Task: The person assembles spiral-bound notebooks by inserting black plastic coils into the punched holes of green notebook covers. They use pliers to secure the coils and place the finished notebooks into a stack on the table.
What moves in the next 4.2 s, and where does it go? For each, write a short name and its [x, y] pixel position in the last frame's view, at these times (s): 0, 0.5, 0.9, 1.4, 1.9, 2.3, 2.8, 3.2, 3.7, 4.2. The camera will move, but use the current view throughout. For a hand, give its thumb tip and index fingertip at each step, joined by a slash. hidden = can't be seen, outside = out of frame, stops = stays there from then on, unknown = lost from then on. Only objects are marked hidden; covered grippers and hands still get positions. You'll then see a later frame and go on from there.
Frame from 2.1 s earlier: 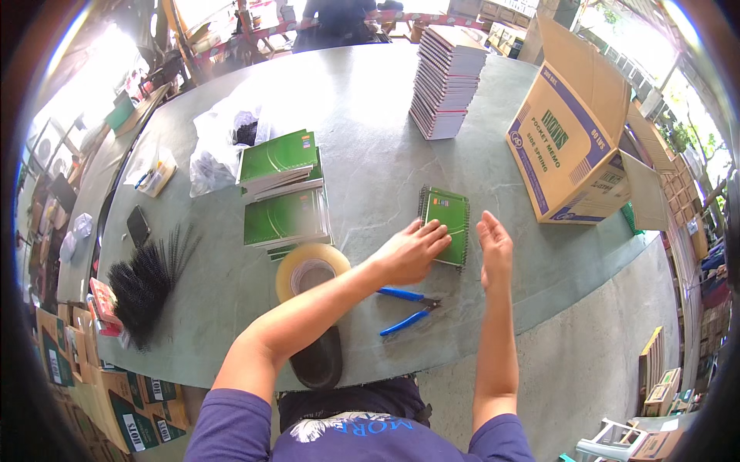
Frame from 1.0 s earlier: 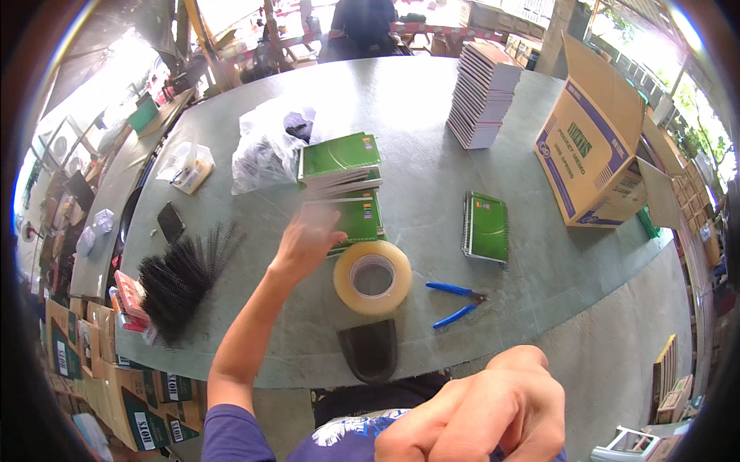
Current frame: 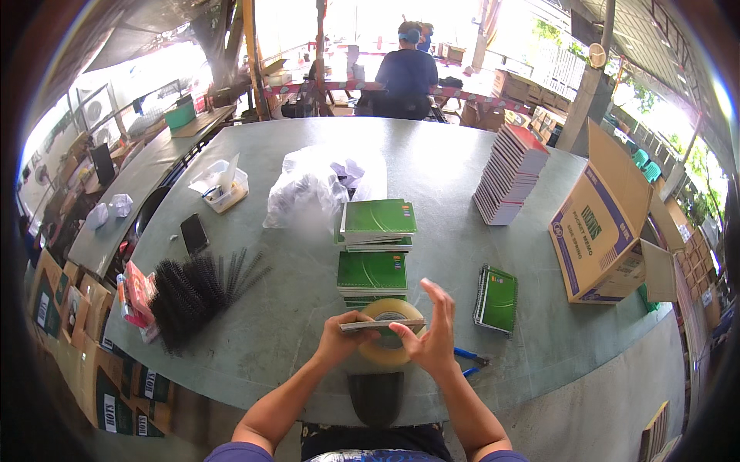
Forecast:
black rubber pad: [376, 397] [376, 397] [376, 397] [376, 397] [376, 397] [376, 397] [376, 397] [376, 397] [376, 397] [357, 333]
green notebook: [380, 325] [392, 320] [391, 314] [396, 314] [398, 314] [398, 315] [398, 315] [397, 316] [398, 322] [403, 326]
black plastic coil: hidden hidden hidden [276, 292] [286, 288] [328, 324] [322, 320] [327, 316] [331, 312] [352, 310]
left hand: [373, 334]/[373, 323] [248, 291]/[242, 288] [258, 306]/[253, 297] [270, 304]/[262, 303] [290, 300]/[297, 284] [355, 316]/[349, 316] [351, 311]/[351, 306] [344, 320]/[345, 307] [344, 314]/[336, 305] [353, 334]/[341, 307]
right hand: [401, 304]/[410, 296] [382, 314]/[384, 309] [380, 312]/[376, 303] [384, 310]/[380, 303] [383, 310]/[380, 303] [381, 312]/[373, 304] [381, 311]/[374, 303] [379, 314]/[376, 311] [367, 311]/[370, 299] [412, 322]/[412, 310]

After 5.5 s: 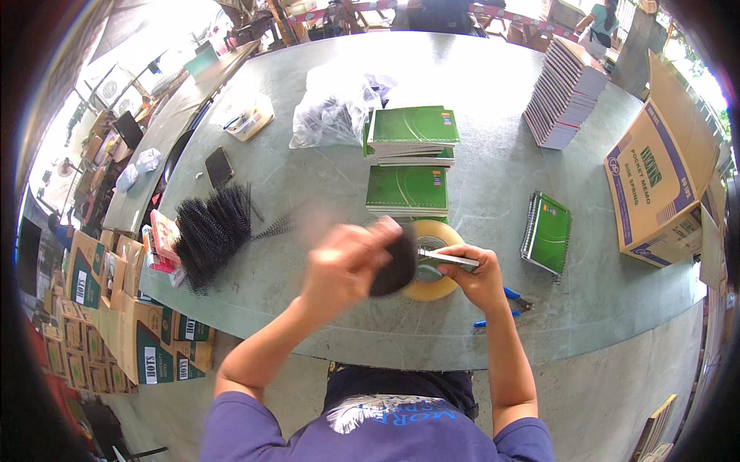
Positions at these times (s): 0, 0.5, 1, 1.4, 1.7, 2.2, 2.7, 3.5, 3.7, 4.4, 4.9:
black rubber pad: [391, 261] [416, 276] [420, 281] [430, 295] [422, 350] [411, 349] stops
green notebook: [437, 260] [442, 266] [431, 251] [422, 249] [421, 258] [433, 263] [428, 260] [553, 232] [552, 229] stops
green notebook: [407, 187] [407, 187] [407, 187] [407, 187] [407, 187] [407, 187] [407, 187] [407, 187] [407, 187] [403, 193] [426, 235]
black plastic coil: [399, 246] [413, 257] [406, 237] [406, 239] [405, 251] [431, 255] [423, 254] [536, 225] stops
black plastic coil: hidden hidden hidden hidden hidden hidden hidden hidden hidden [278, 233] [288, 200]
left hand: [377, 259]/[399, 233] [406, 265]/[416, 238] [400, 266]/[419, 239] [418, 270]/[431, 244] [421, 337]/[421, 326] [426, 263]/[425, 248] [470, 279]/[476, 261] [433, 254]/[435, 235] [424, 249]/[427, 236] [303, 235]/[302, 226] [300, 202]/[292, 199]
right hand: [439, 268]/[436, 253] [439, 270]/[431, 252] [441, 269]/[434, 248] [440, 276]/[429, 250] [439, 271]/[433, 249] [453, 263]/[448, 254] [461, 273]/[458, 264] [539, 261]/[539, 249] [536, 266]/[534, 256] [394, 220]/[386, 205] [421, 235]/[415, 225]

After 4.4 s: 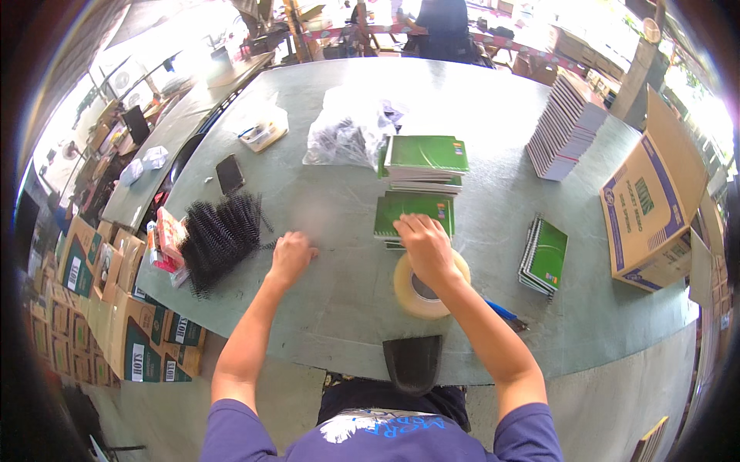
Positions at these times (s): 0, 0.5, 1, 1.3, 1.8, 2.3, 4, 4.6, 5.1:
black rubber pad: [413, 363] [413, 363] [413, 363] [413, 363] [413, 363] [375, 260] [413, 354] stops
green notebook: [415, 215] [435, 256] [429, 261] [427, 263] [428, 266] [442, 263] [431, 270] [431, 272] [482, 243]
black plastic coil: [289, 244] [300, 212] [354, 266] [355, 259] [359, 261] [388, 248] [431, 262] [427, 265] [494, 252]
left hand: [313, 248]/[313, 239] [314, 215]/[307, 212] [387, 265]/[382, 261] [379, 256]/[376, 254] [381, 268]/[371, 254] [376, 275]/[372, 245] [434, 319]/[439, 297] [466, 295]/[474, 286] [453, 275]/[462, 260]
right hand: [405, 240]/[399, 225] [431, 256]/[426, 246] [408, 260]/[408, 251] [411, 264]/[408, 258] [396, 265]/[396, 250] [449, 272]/[447, 259] [447, 288]/[446, 271] [457, 293]/[453, 285] [514, 262]/[519, 250]

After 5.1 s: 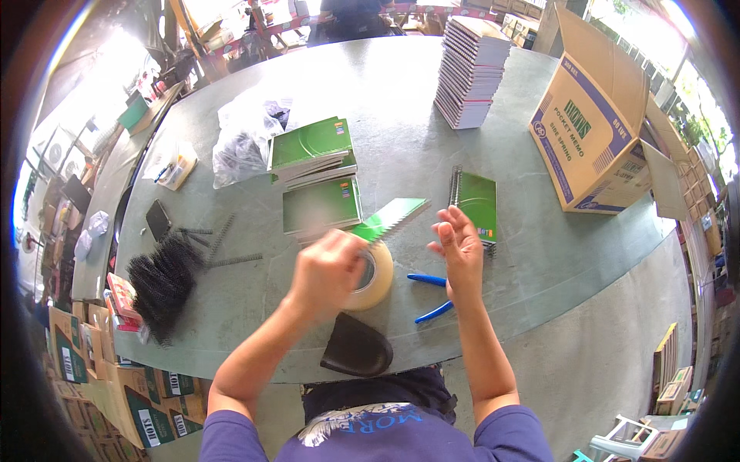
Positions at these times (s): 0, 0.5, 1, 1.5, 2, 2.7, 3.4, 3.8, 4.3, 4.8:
black rubber pad: [356, 346] [356, 346] [356, 346] [356, 346] [356, 346] [356, 346] [341, 330] [289, 286] [301, 278] [306, 284]
green notebook: [384, 221] [476, 204] stops
green notebook: [320, 204] [320, 204] [320, 204] [337, 231] [339, 254] [335, 257] [339, 246] [337, 265] [346, 265] [346, 267]
black plastic coil: [391, 229] [496, 206] [498, 211] hidden hidden hidden hidden hidden hidden hidden
black plastic coil: [235, 261] [235, 261] [235, 261] [243, 265] [256, 279] [269, 275] [270, 260] [283, 266] [298, 264] [302, 264]
left hand: [366, 261]/[368, 243] [393, 267]/[397, 247] [289, 268]/[288, 261] [254, 262]/[255, 252] [295, 269]/[289, 256] [287, 271]/[286, 264] [336, 324]/[325, 301] [288, 280]/[286, 264] [292, 267]/[286, 250] [299, 272]/[292, 253]
right hand: [433, 229]/[439, 213] [494, 212]/[502, 194] [387, 210]/[385, 182] [335, 243]/[320, 226] [320, 259]/[316, 247] [311, 262]/[306, 250] [351, 248]/[351, 236] [356, 261]/[348, 249] stops

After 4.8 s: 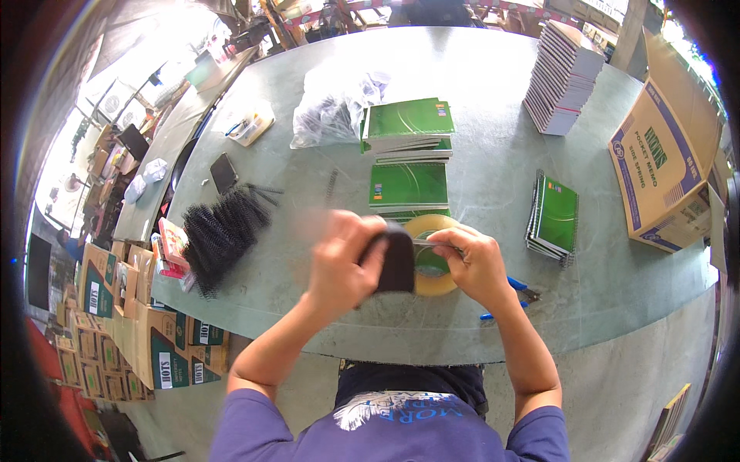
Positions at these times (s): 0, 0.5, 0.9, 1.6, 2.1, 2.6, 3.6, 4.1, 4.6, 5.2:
black rubber pad: [391, 260] [387, 261] [402, 276] [409, 297] [419, 300] [432, 337] [425, 345] stops
green notebook: [430, 249] [427, 248] [423, 247] [428, 247] [423, 252] [420, 249] [421, 252] [421, 250] [553, 232] [556, 211]
black plastic coil: [387, 239] [383, 240] [382, 240] [393, 229] [404, 240] [419, 242] [420, 249] [420, 247] [551, 226] [537, 208]
left hand: [382, 246]/[382, 226] [377, 246]/[379, 227] [387, 259]/[391, 240] [400, 260]/[408, 244] [416, 263]/[423, 248] [439, 318]/[444, 303] [461, 272]/[466, 260] [460, 276]/[465, 262] [454, 240]/[457, 207] [385, 244]/[382, 229]
right hand: [439, 247]/[434, 238] [436, 246]/[437, 241] [436, 245]/[436, 240] [453, 257]/[452, 241] [448, 261]/[443, 246] [445, 265]/[439, 246] [459, 269]/[456, 263] [462, 269]/[457, 259] [548, 241]/[553, 221] [523, 229]/[532, 213]

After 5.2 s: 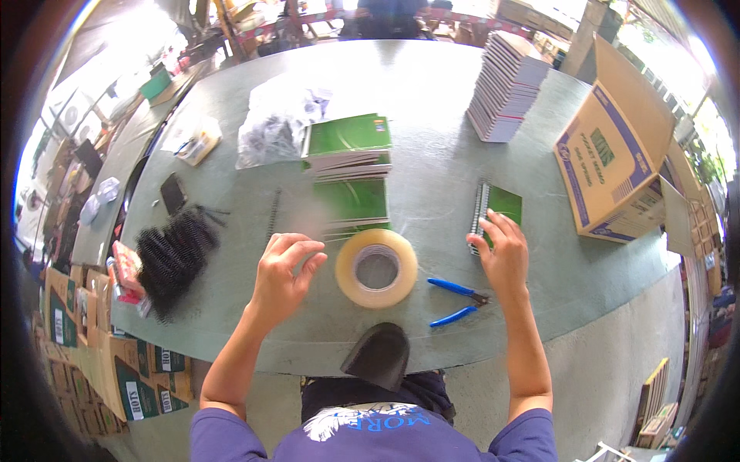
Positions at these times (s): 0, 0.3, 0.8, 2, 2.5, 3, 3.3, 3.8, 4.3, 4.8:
black rubber pad: [378, 356] [378, 356] [378, 356] [378, 356] [378, 356] [378, 356] [378, 356] [378, 356] [378, 356] [334, 313]
green notebook: [349, 202] [343, 204] [321, 224] [362, 253] [365, 256] [375, 259] [373, 257] [366, 254] [365, 253] [361, 249]
black plastic coil: [273, 217] [273, 217] [273, 217] [286, 258] [298, 265] [307, 272] [302, 270] [308, 263] [311, 260] [311, 246]
left hand: [328, 260]/[324, 246] [311, 279]/[307, 268] [312, 247]/[315, 237] [301, 259]/[296, 251] [321, 261]/[321, 249] [331, 269]/[335, 247] [328, 261]/[327, 248] [329, 260]/[323, 243] [323, 257]/[310, 251] [337, 305]/[334, 281]
right hand: [466, 236]/[475, 220] [320, 237]/[315, 221] [361, 232]/[361, 212] [342, 249]/[340, 242] [350, 257]/[340, 245] [353, 260]/[348, 252] [354, 260]/[348, 253] [353, 264]/[339, 243] [347, 258]/[345, 244] [380, 252]/[369, 235]

